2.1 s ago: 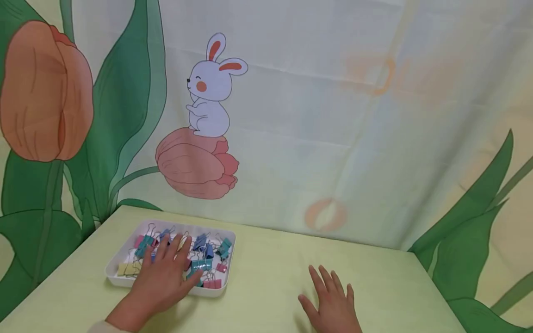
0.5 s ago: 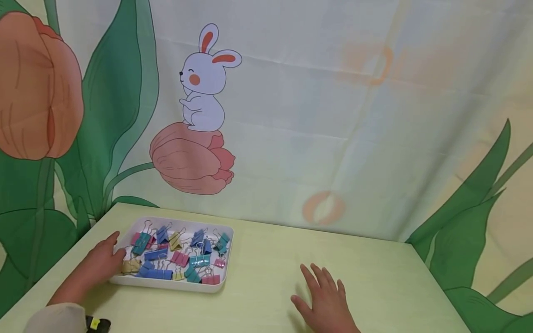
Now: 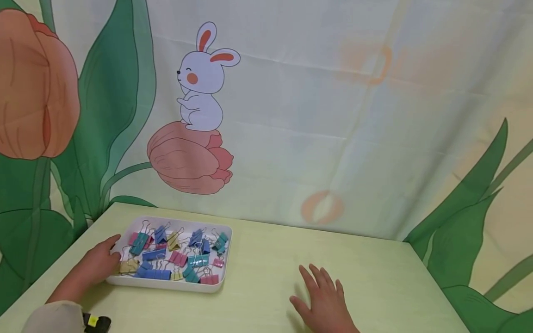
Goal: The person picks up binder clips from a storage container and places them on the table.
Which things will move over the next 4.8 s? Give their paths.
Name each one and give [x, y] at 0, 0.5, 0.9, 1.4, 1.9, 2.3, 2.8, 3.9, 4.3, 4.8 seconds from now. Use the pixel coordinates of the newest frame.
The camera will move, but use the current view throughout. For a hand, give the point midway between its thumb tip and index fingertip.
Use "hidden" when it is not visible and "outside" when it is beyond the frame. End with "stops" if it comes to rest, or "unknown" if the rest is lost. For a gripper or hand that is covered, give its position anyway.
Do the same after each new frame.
white plastic tray of binder clips: [169, 254] [169, 254] [168, 253] [170, 255] [170, 255] [170, 256] [176, 260] [241, 288] [251, 298] [251, 298]
left hand: [130, 234] [127, 236] [127, 237] [125, 237] [125, 237] [125, 237] [132, 240] [188, 267] [195, 279] [195, 281]
right hand: [288, 269] [286, 270] [275, 266] [244, 242] [229, 241] [223, 243] [228, 249] [283, 275] [293, 285] [293, 285]

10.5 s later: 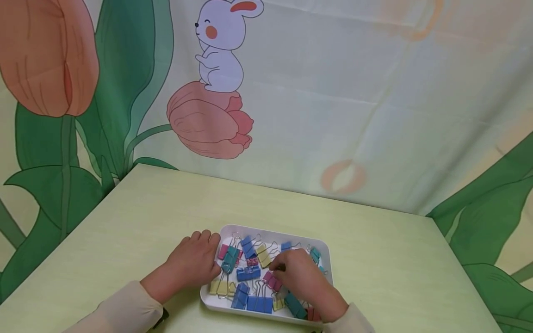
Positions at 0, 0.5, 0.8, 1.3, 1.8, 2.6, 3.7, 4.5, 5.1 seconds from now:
pink binder clip: [272, 281] [273, 259] [283, 224] [312, 222] [315, 231] [314, 236] stops
right hand: [264, 261] [268, 242] [281, 214] [307, 210] [309, 217] [311, 226] [316, 217] [292, 231] [282, 235]

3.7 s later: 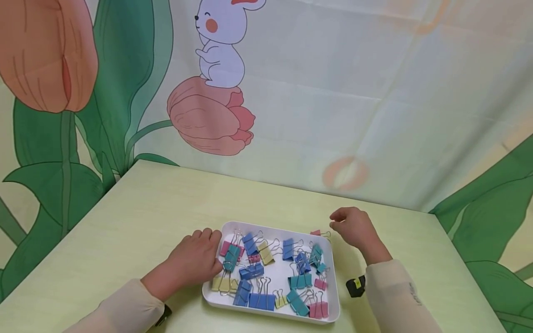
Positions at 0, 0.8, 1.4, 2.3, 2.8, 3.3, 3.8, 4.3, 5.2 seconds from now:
blue binder clip: [288, 249] [288, 249] [288, 249] [287, 253] [291, 241] [296, 216] [312, 210] [315, 221] [315, 223]
right hand: [318, 215] [294, 228] [284, 232] [283, 238] [289, 227] [298, 206] [311, 202] [311, 209] [310, 212]

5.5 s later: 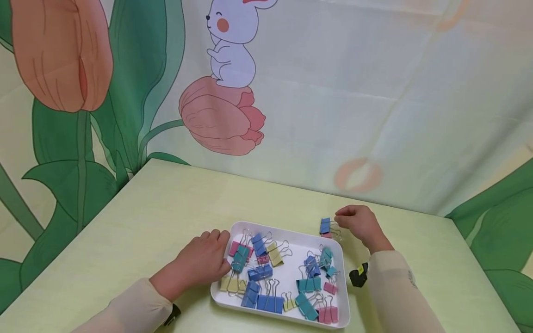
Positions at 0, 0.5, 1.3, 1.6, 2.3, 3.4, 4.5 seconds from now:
blue binder clip: [312, 266] [312, 266] [312, 266] [311, 267] [310, 265] [318, 228] [312, 226]
right hand: [323, 211] [326, 212] [302, 246] [301, 249] [304, 248] [316, 215] [307, 213]

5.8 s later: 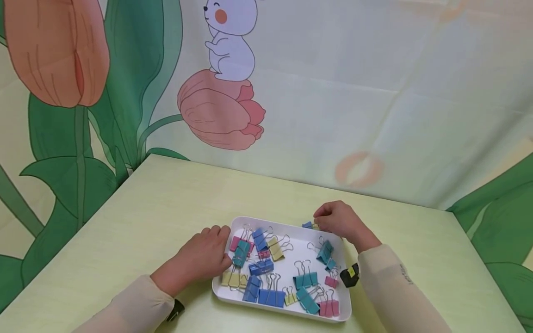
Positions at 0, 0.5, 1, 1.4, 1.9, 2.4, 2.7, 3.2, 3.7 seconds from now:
teal binder clip: [306, 280] [306, 280] [306, 280] [306, 280] [306, 280] [305, 280] [304, 279] [298, 260] [304, 216]
right hand: [303, 213] [310, 208] [301, 228] [290, 250] [291, 257] [292, 264] [292, 262] [293, 243] [303, 204]

